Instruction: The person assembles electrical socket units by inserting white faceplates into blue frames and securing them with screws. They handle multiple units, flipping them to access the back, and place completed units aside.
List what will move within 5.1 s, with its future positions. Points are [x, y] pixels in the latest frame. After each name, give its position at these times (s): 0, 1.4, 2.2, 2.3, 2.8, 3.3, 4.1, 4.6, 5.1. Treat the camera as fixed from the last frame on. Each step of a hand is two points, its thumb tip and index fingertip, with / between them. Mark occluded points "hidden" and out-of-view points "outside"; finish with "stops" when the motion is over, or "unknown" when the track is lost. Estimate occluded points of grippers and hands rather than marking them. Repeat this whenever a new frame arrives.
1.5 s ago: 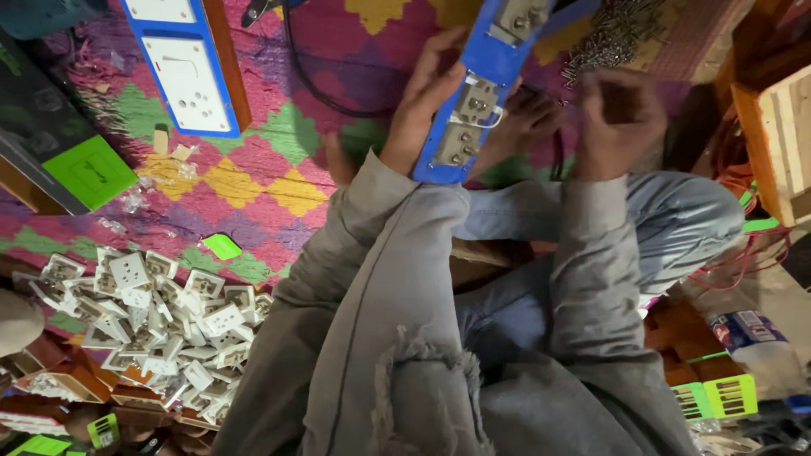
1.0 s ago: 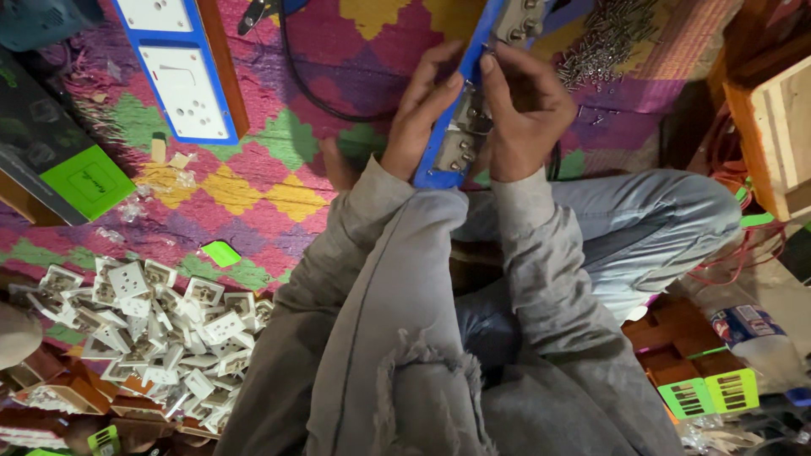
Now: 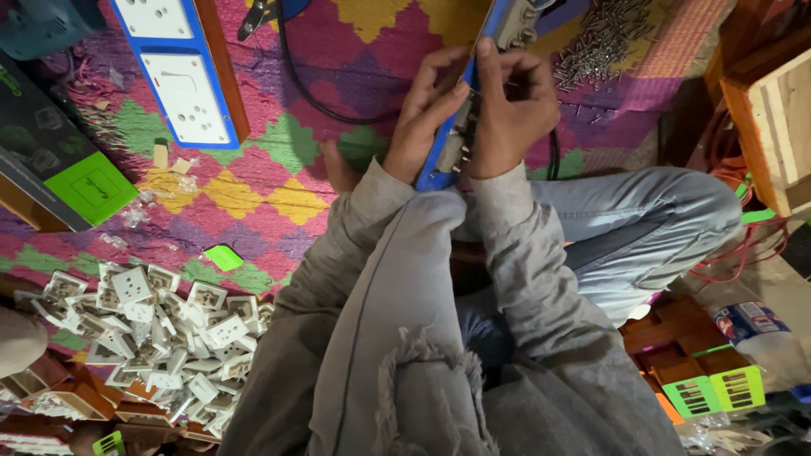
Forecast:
blue panel with two white sockets: [479, 63] [478, 59] [468, 60] [499, 47] [442, 100] stops
left hand: [463, 83]/[467, 42] [456, 73]/[460, 30] [471, 105]/[463, 38] [445, 126]/[460, 71] [404, 133]/[452, 71] [424, 136]/[443, 55] [446, 134]/[469, 45] [448, 127]/[474, 41] [443, 125]/[470, 47]
right hand: [487, 38]/[494, 50] [457, 81]/[473, 65] [529, 60]/[530, 39] [606, 57]/[567, 28] [524, 107]/[521, 115] [577, 76]/[585, 63] [584, 72]/[593, 61] [517, 109]/[526, 105] [499, 96]/[543, 77]

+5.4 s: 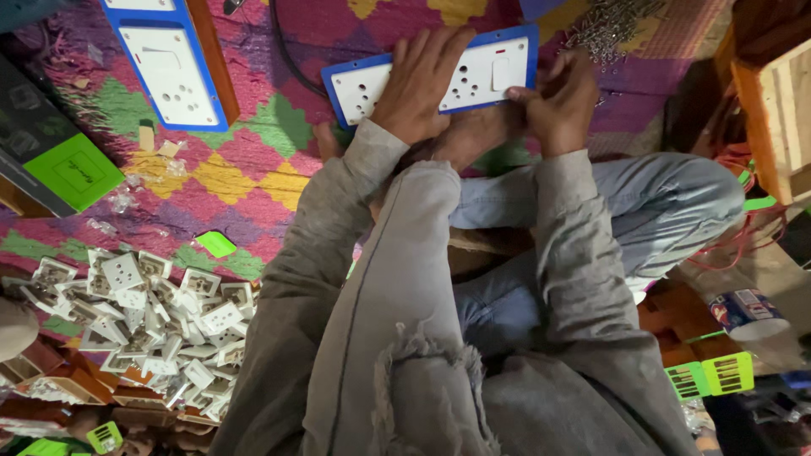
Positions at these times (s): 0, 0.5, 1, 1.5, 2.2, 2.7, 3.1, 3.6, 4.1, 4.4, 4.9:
blue panel with two white sockets: [435, 79] [433, 73] [435, 61] [446, 25] [445, 54] [446, 64] [499, 63] [551, 77] [569, 78] [565, 78] [554, 79]
left hand: [442, 104]/[472, 24] [445, 102]/[475, 18] [455, 87]/[529, 62] [456, 69]/[489, 6] outside [428, 8]/[477, 1] [481, 51]/outside [509, 105]/outside [533, 133]/outside [530, 126]/outside [518, 118]/outside
right hand: [501, 76]/[553, 52] [515, 72]/[555, 57] [545, 32]/[563, 24] [622, 45]/[629, 28] [631, 39]/[642, 30] [619, 40]/[629, 30] [647, 29]/[661, 25] outside outside outside [690, 18]/outside

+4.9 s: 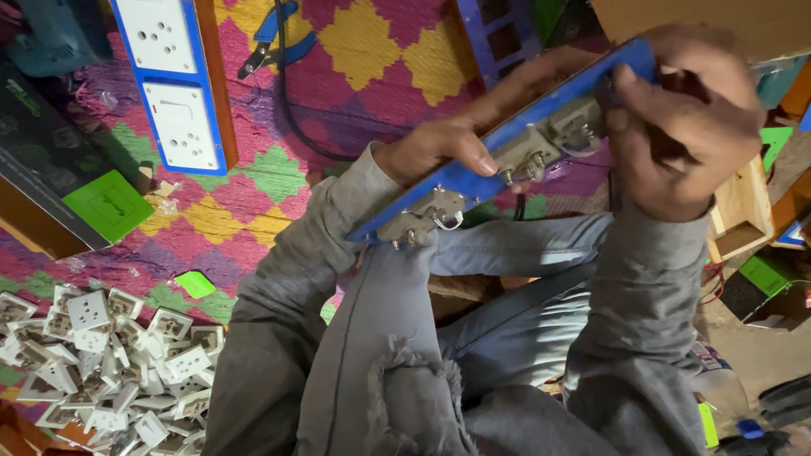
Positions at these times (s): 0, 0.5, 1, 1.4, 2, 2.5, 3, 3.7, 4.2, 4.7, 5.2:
blue panel with two white sockets: [513, 142] [511, 139] [509, 138] [507, 137] [480, 114] [473, 100] [433, 140] [425, 139] [430, 143] [434, 140] [438, 140]
left hand: [484, 167]/[569, 71] [480, 165]/[567, 61] [482, 162]/[571, 58] [482, 165]/[570, 57] [495, 150]/[510, 21] [472, 99]/[441, 40] [440, 114]/[441, 93] [424, 107]/[426, 88] [432, 109]/[438, 94] [435, 113]/[446, 99] [445, 116]/[453, 109]
right hand: [613, 103]/[621, 81] [605, 95]/[626, 74] [612, 86]/[639, 82] [621, 86]/[627, 74] [583, 121]/[627, 57] [494, 151]/[503, 97] [550, 144]/[558, 132] [578, 110]/[588, 94] [583, 115]/[590, 107] [458, 175]/[454, 172] [443, 171]/[445, 166]

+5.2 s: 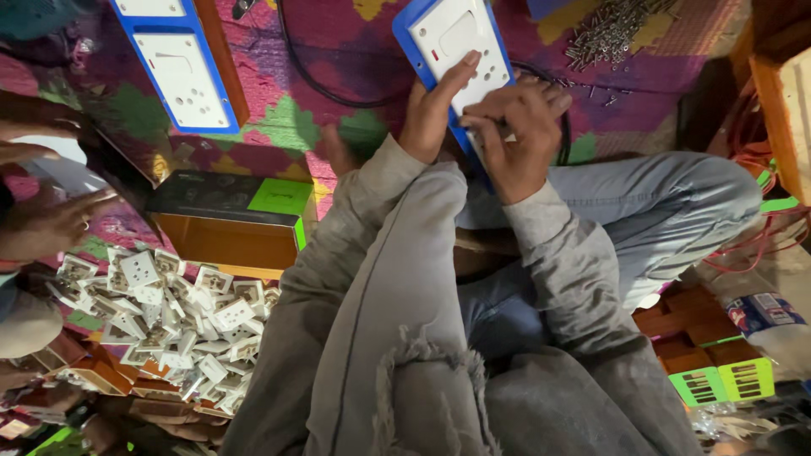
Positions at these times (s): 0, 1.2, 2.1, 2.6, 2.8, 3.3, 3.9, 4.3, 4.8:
blue panel with two white sockets: [466, 79] [454, 74] [459, 72] [505, 53] [486, 50] [468, 48] [423, 35] [431, 36] [459, 44]
left hand: [475, 48]/[484, 37] [468, 36]/[477, 17] [476, 34]/[481, 13] [496, 54]/[512, 32] [482, 62]/[498, 41] [443, 57]/[481, 29] [354, 51]/outside [363, 43]/[470, 11] [393, 33]/[486, 1]
right hand: [473, 116]/[474, 110] [467, 148]/[472, 113] [463, 149]/[477, 118] [545, 101]/[543, 65] [527, 84]/[528, 60] [503, 70]/[517, 67] [524, 69]/[534, 66] [611, 65]/[626, 61] [614, 43]/[620, 42]

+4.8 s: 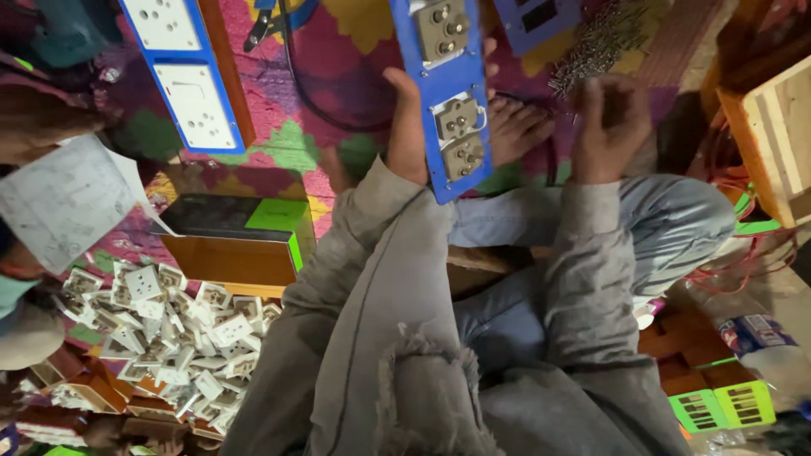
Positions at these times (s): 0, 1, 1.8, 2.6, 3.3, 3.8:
blue panel with two white sockets: [447, 73] [447, 77] [444, 75] [451, 76] [444, 79] [425, 72]
left hand: [387, 63]/[472, 36] [388, 73]/[469, 55] [379, 76]/[471, 54] [386, 70]/[472, 71] [381, 72]/[472, 73] [356, 74]/[435, 55]
right hand: [592, 74]/[598, 73] [475, 60]/[481, 47] [468, 80]/[475, 68] [471, 82]/[485, 52] [465, 73]/[486, 44] [447, 76]/[463, 54]

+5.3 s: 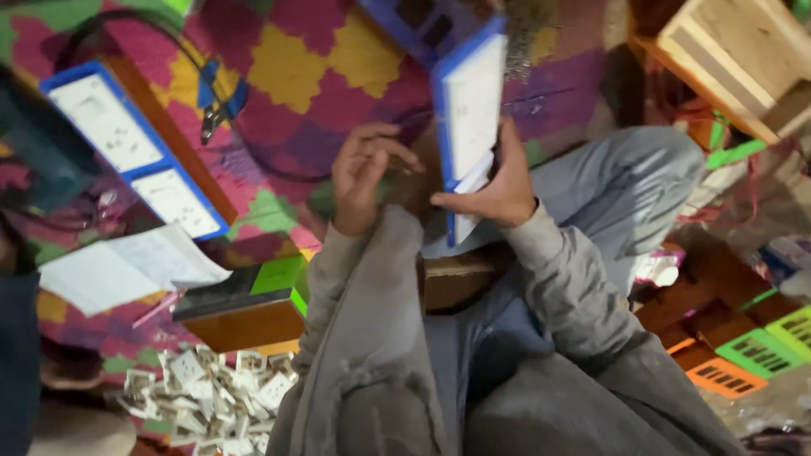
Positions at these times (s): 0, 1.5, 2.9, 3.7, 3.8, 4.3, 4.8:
blue panel with two white sockets: [466, 127] [748, 57] [568, 106] [244, 144] [225, 145] [209, 154] [209, 154]
open wooden socket box: [735, 63] [735, 66] [586, 103] [273, 124] [249, 129] [227, 148] [227, 148]
left hand: [382, 153]/[391, 133] [400, 117]/[417, 127] [477, 163]/[430, 73] [314, 169]/[231, 187] [288, 154]/[211, 185] [415, 144]/[401, 145] [410, 112]/[395, 128]
right hand: [442, 197]/[477, 118] [735, 113]/[728, 107] [526, 128]/[552, 22] [497, 145]/[491, 123] [505, 135]/[505, 119] [470, 156]/[474, 136] [448, 158]/[466, 141]

